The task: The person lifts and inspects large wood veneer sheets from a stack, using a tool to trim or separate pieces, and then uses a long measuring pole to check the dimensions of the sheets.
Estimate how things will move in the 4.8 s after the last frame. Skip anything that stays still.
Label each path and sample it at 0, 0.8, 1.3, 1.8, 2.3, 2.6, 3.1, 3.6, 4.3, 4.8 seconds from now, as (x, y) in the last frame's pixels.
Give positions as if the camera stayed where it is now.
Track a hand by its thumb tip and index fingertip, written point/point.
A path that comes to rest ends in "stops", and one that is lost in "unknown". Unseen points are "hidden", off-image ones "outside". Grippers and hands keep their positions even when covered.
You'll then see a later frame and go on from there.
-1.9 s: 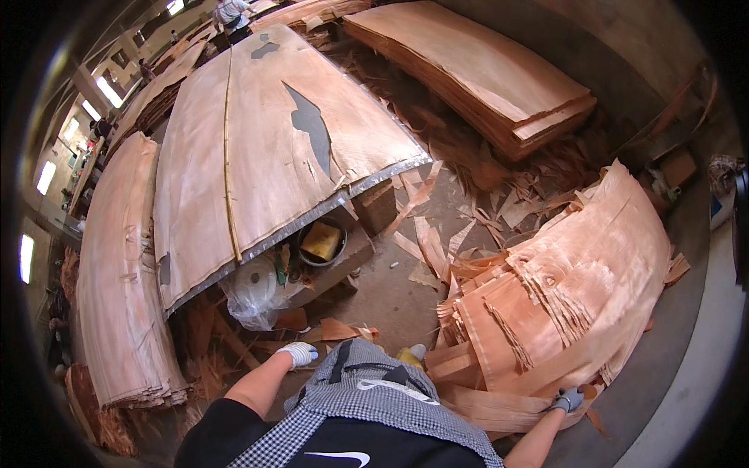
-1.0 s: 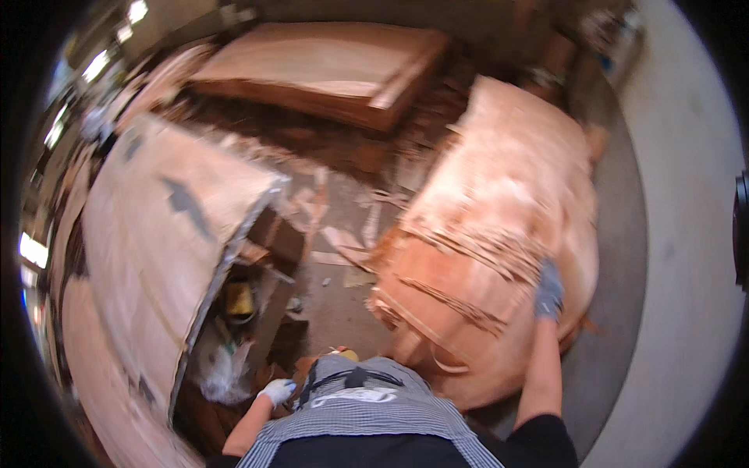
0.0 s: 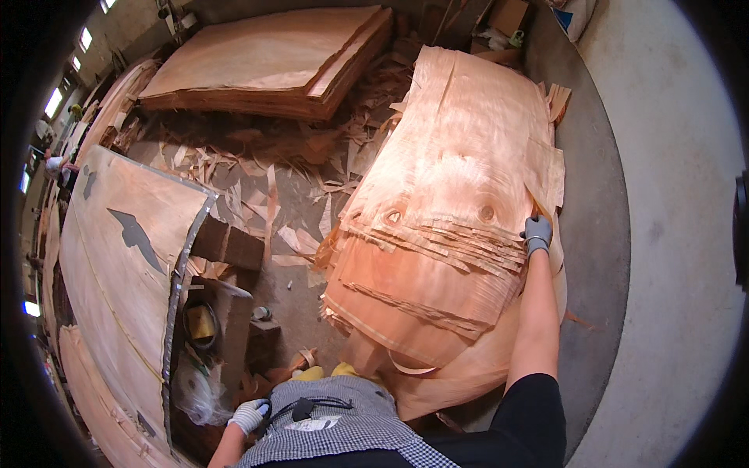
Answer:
wide wood veneer sheet with a knot: (491, 146) (467, 143) (456, 160) (373, 302) (253, 360) (210, 423) (112, 437) (138, 462) (125, 389) (113, 371)
small dark trimming knife: (529, 227) (529, 260) (528, 294) (268, 413) (260, 367) (206, 429) (185, 454) outside (212, 463) (203, 467)
left hand: (267, 407)/(268, 404) (275, 412)/(276, 409) (275, 408)/(276, 405) (278, 378)/(278, 356) (199, 420)/(201, 413) outside outside outside/(133, 467) (94, 421)/(89, 412) (83, 382)/(86, 378)
right hand: (530, 220)/(532, 223) (549, 223)/(552, 220) (539, 240)/(541, 242) (271, 418)/(264, 405) (267, 370)/(249, 361) (208, 431)/(202, 426) outside outside/(163, 460) (208, 457)/(212, 459) (202, 462)/(203, 463)

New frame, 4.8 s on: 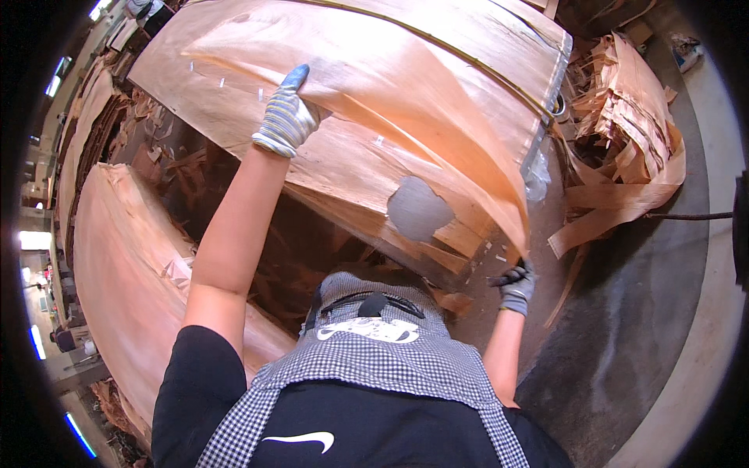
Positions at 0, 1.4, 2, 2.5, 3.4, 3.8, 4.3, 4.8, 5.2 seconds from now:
wide wood veneer sheet with a knot: (374, 99) (341, 168) (334, 166) (290, 144) (334, 131) (345, 140) (344, 162) (356, 169) (359, 171)
small dark trimming knife: (506, 278) (395, 295) (453, 282) (322, 186) (426, 257) (432, 255) (421, 271) (409, 288) (474, 293)
left hand: (306, 67)/(322, 64) (235, 148)/(238, 150) (234, 148)/(238, 154) (271, 180)/(275, 162) (264, 107)/(271, 103) (270, 119)/(274, 114) (303, 152)/(313, 137) (317, 127)/(332, 101) (333, 144)/(350, 119)
right hand: (527, 256)/(525, 260) (429, 269)/(427, 278) (448, 275)/(454, 275) (323, 192)/(330, 186) (415, 255)/(431, 242) (414, 259)/(419, 255) (421, 278)/(437, 270) (427, 277)/(428, 282) (474, 283)/(482, 280)

